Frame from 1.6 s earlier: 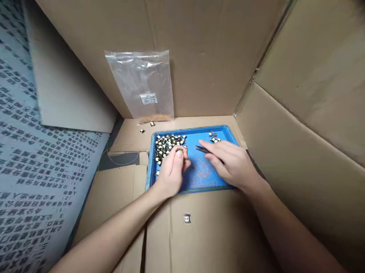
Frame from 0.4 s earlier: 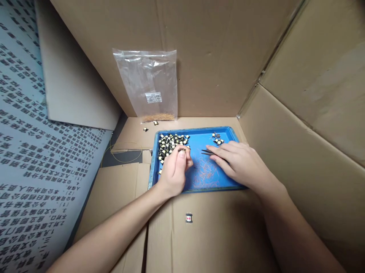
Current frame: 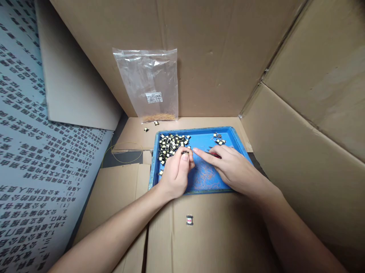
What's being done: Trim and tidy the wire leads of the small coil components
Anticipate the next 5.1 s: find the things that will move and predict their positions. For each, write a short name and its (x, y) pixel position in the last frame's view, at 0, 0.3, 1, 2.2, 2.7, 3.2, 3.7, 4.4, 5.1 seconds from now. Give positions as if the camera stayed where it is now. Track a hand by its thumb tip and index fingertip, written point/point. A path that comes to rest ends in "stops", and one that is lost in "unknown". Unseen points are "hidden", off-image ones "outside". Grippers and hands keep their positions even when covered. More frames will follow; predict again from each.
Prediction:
red-handled needle-nose pliers: (218, 157) (211, 159) (208, 162) (208, 165) (208, 161) (207, 161) (217, 156) (218, 156) (209, 169)
small black and yellow coil: (186, 152) (190, 154) (188, 152) (188, 153) (190, 152) (190, 152) (174, 146) (184, 150) (183, 150)
left hand: (188, 154)/(191, 163) (192, 156)/(194, 165) (189, 154)/(194, 162) (190, 154)/(194, 160) (192, 155)/(196, 160) (192, 154)/(196, 161) (173, 145)/(180, 156) (185, 150)/(188, 160) (184, 151)/(188, 161)
right hand: (213, 160)/(194, 152) (206, 163)/(198, 151) (204, 165)/(197, 152) (203, 167)/(197, 155) (204, 163)/(198, 150) (205, 163)/(198, 150) (213, 157)/(207, 149) (214, 157)/(212, 152) (223, 146)/(219, 146)

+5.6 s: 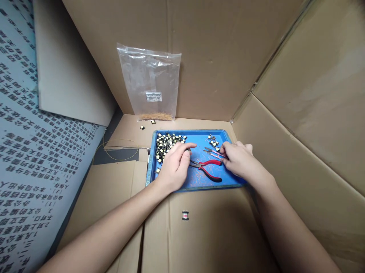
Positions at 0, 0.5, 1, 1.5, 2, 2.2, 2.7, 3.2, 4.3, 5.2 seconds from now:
small wire cutters: (216, 154) (219, 142) (212, 148) (210, 149) (208, 152) (208, 152) (208, 151) stops
left hand: (189, 151)/(196, 148) (188, 149)/(189, 148) (193, 147)/(192, 147) (195, 148)/(195, 147) (196, 148)/(196, 146) (197, 149)/(196, 147) (197, 149)/(196, 148) (197, 149)/(196, 148) (194, 146)/(195, 146) (193, 147)/(196, 147)
right hand: (225, 156)/(221, 155) (213, 150)/(212, 150) (203, 154)/(198, 142) (203, 156)/(197, 147) (204, 156)/(197, 149) (203, 156)/(197, 149) (205, 156)/(197, 149) (204, 156)/(197, 149) (206, 156)/(198, 149) (202, 158)/(197, 150)

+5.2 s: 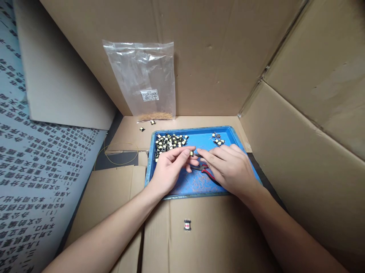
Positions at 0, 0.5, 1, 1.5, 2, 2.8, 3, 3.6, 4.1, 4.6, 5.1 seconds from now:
small wire cutters: (205, 158) (205, 158) (215, 156) (216, 156) (215, 155) (214, 155) (215, 154) (218, 161) stops
small black and yellow coil: (192, 153) (192, 153) (191, 152) (192, 152) (192, 152) (193, 153) (194, 153) (201, 154) stops
left hand: (192, 150)/(197, 149) (193, 151)/(197, 148) (193, 150)/(196, 149) (195, 150)/(192, 148) (195, 150)/(193, 147) (195, 150)/(193, 150) (196, 151)/(194, 150) (200, 158)/(199, 151) (202, 162)/(200, 153) (198, 159)/(198, 151) (197, 160)/(198, 152)
right hand: (204, 161)/(198, 152) (206, 159)/(200, 154) (208, 156)/(203, 148) (209, 155)/(202, 148) (208, 155)/(201, 149) (208, 156)/(201, 150) (209, 155)/(202, 149) (204, 158)/(202, 153) (204, 159)/(202, 153) (201, 159)/(201, 152) (200, 160)/(200, 155)

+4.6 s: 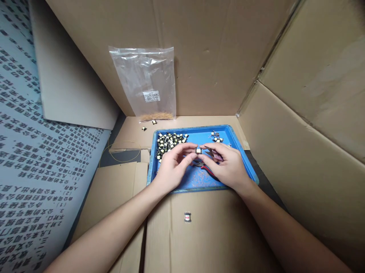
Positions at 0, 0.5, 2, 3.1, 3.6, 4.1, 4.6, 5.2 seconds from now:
small black and yellow coil: (198, 150) (198, 150) (201, 155) (202, 155) (201, 154) (201, 154) (201, 157) (203, 156)
left hand: (197, 155)/(198, 148) (196, 155)/(198, 148) (204, 163)/(201, 152) (203, 164)/(202, 151) (204, 163)/(202, 149) (199, 158)/(200, 149) (202, 160)/(201, 155) (203, 161)/(202, 151)
right hand: (200, 155)/(199, 149) (199, 156)/(199, 151) (207, 156)/(209, 159) (207, 156)/(208, 156) (208, 157)/(209, 159) (205, 157)/(209, 160) (203, 162)/(204, 158) (207, 160)/(204, 158)

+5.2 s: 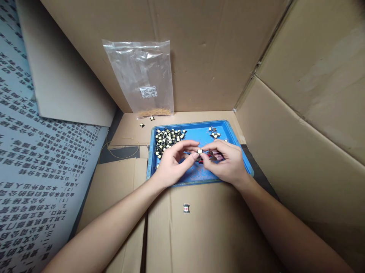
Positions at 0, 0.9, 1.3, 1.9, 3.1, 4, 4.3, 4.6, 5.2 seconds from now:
small wire cutters: (214, 155) (231, 136) (232, 133) (225, 136) (216, 143) (220, 151) stops
small black and yellow coil: (200, 151) (158, 130) hidden hidden hidden hidden hidden hidden hidden
small black and yellow coil: (226, 141) hidden hidden (223, 143) (196, 147) stops
left hand: (200, 155)/(199, 146) (157, 130)/(158, 129) (154, 131)/(160, 129) (199, 151)/(206, 150) (196, 150)/(195, 143) stops
right hand: (204, 155)/(201, 153) (221, 134)/(220, 127) (224, 132)/(222, 127) (218, 144)/(221, 136) (195, 151)/(196, 147) (198, 153)/(197, 145) stops

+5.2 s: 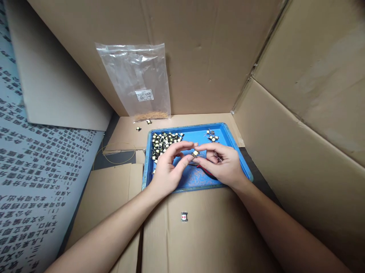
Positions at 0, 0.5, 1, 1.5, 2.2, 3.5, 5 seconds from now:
small wire cutters: (218, 157) (215, 155) (210, 161) (210, 160) (218, 159) (220, 161) (218, 158)
left hand: (192, 157)/(193, 145) (194, 157)/(195, 141) (195, 162)/(195, 140) (199, 163)/(197, 154) (199, 162)/(196, 154) (198, 163)/(195, 154) (195, 158)/(197, 155)
right hand: (195, 158)/(195, 152) (193, 159)/(194, 152) (194, 159)/(194, 153) (197, 157)/(200, 154) (198, 162)/(198, 153) (202, 158)/(199, 158) (204, 159)/(201, 153)

